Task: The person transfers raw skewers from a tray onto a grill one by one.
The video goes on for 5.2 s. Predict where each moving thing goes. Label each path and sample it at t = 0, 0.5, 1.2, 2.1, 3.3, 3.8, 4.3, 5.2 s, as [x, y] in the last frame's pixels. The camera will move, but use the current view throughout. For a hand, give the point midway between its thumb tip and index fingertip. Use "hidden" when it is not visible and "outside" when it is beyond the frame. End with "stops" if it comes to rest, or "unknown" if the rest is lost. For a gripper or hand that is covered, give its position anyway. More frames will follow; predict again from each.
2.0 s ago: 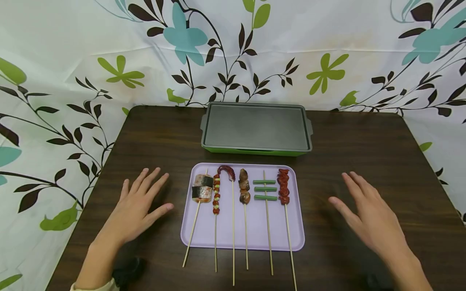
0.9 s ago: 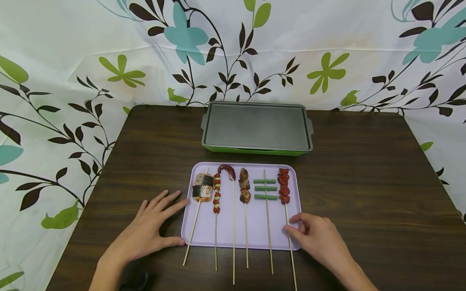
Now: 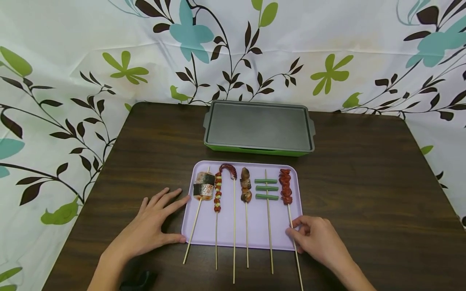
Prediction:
red meat skewer: [288, 200] [288, 201] [304, 174] [309, 134] [305, 132] stops
right hand: [288, 233] [292, 237] [308, 212] [312, 162] [310, 157] [309, 158] [310, 158] [288, 213]

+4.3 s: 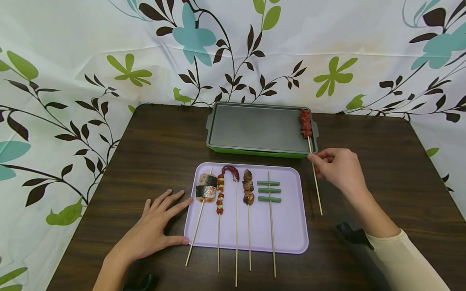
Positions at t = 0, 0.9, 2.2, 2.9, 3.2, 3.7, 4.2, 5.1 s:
green bean skewer: [270, 200] [270, 200] [271, 199] [272, 198] [273, 193] [281, 178] [301, 154] [296, 132]
right hand: [313, 161] [291, 215] [273, 237] [278, 236] [280, 234] [288, 219] [304, 194] [299, 161]

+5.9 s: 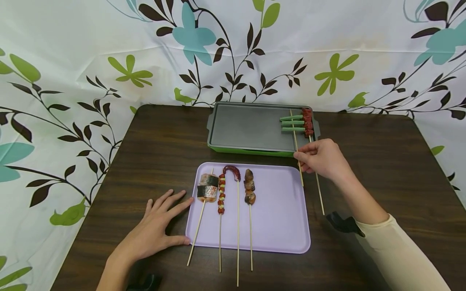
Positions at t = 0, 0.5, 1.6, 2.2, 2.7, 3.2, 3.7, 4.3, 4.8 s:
right hand: [296, 155] [295, 155] [297, 155] [299, 157] [297, 169] [279, 201] [256, 235] [250, 239] [255, 239]

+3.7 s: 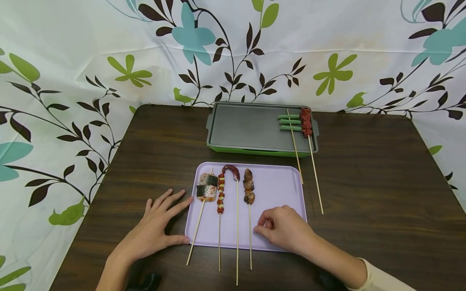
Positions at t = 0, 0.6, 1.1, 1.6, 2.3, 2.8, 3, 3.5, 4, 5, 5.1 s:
brown meat chunk skewer: [249, 199] [249, 198] [251, 199] [252, 198] [252, 195] [250, 182] [253, 168] [266, 140] [273, 131] stops
right hand: [256, 234] [250, 238] [255, 238] [255, 237] [258, 236] [257, 224] [258, 211] [267, 174] [272, 160] [275, 153] [275, 153]

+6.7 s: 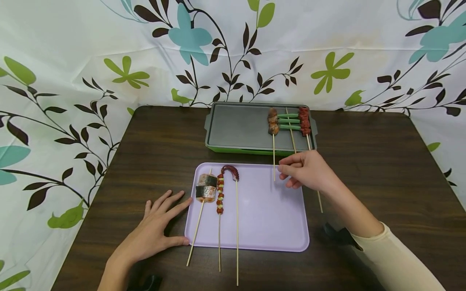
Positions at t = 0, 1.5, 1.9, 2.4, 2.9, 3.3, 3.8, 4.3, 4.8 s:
octopus tentacle skewer: [237, 202] [237, 202] [240, 202] [245, 200] [247, 200] [248, 198] [249, 176] [264, 145] [267, 138]
right hand: [278, 169] [236, 240] [241, 239] [250, 234] [254, 234] [256, 234] [255, 212] [265, 176] [265, 161]

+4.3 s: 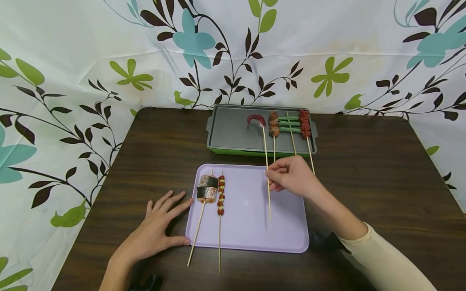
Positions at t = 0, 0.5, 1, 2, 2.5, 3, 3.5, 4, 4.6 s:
right hand: [265, 177] [266, 162] [265, 159] [266, 162] [266, 163] [268, 165] [257, 183] [236, 225] [221, 243]

